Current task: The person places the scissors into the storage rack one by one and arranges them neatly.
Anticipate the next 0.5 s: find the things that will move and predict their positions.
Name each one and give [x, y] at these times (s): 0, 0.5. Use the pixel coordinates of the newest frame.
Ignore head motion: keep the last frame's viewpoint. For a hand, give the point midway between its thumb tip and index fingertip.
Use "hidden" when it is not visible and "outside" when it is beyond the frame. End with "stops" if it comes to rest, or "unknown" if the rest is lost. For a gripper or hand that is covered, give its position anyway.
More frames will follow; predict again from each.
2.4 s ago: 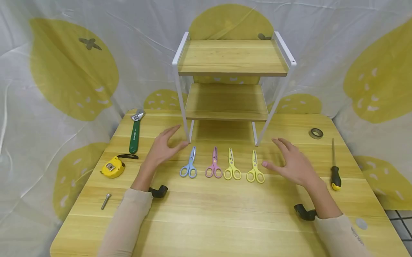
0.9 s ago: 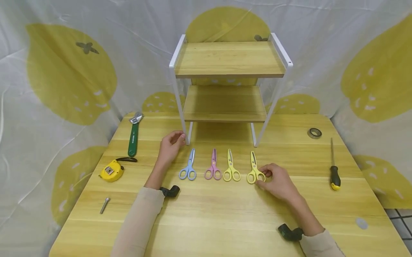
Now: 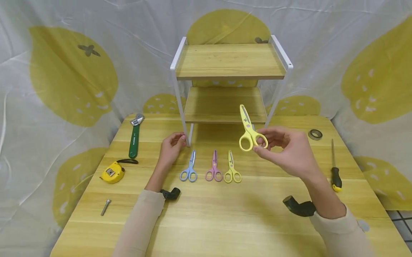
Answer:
yellow craft scissors: [249, 131] [237, 70]
right hand: [252, 142] [236, 82]

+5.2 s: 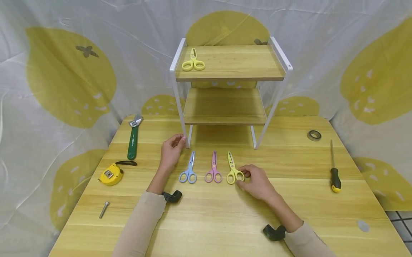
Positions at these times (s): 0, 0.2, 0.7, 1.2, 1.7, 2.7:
yellow craft scissors: [233, 169] [234, 170] [236, 162] [247, 126] [243, 71] [216, 59]
right hand: [233, 178] [234, 177] [238, 171] [251, 139] [243, 80] [215, 58]

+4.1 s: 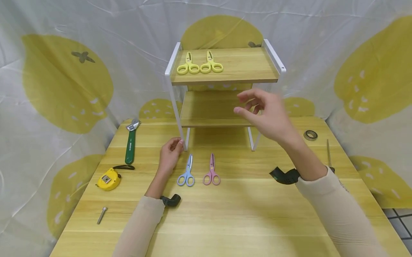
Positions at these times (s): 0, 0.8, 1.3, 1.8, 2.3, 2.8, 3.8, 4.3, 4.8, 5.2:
pink craft scissors: [212, 171] [212, 171] [212, 171] [212, 171] [213, 170] [219, 171] [241, 116] [245, 64] [238, 61] [236, 61]
right hand: [232, 104] [225, 159] [215, 175] [211, 179] [211, 180] [218, 177] [246, 128] [248, 72] [236, 62] [237, 61]

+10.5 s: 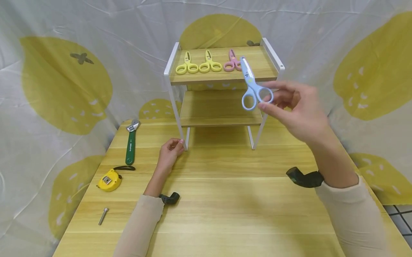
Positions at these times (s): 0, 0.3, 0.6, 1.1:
blue craft scissors: [253, 86] [269, 54] [266, 49] [259, 57]
right hand: [257, 96] [270, 64] [266, 55] [260, 56]

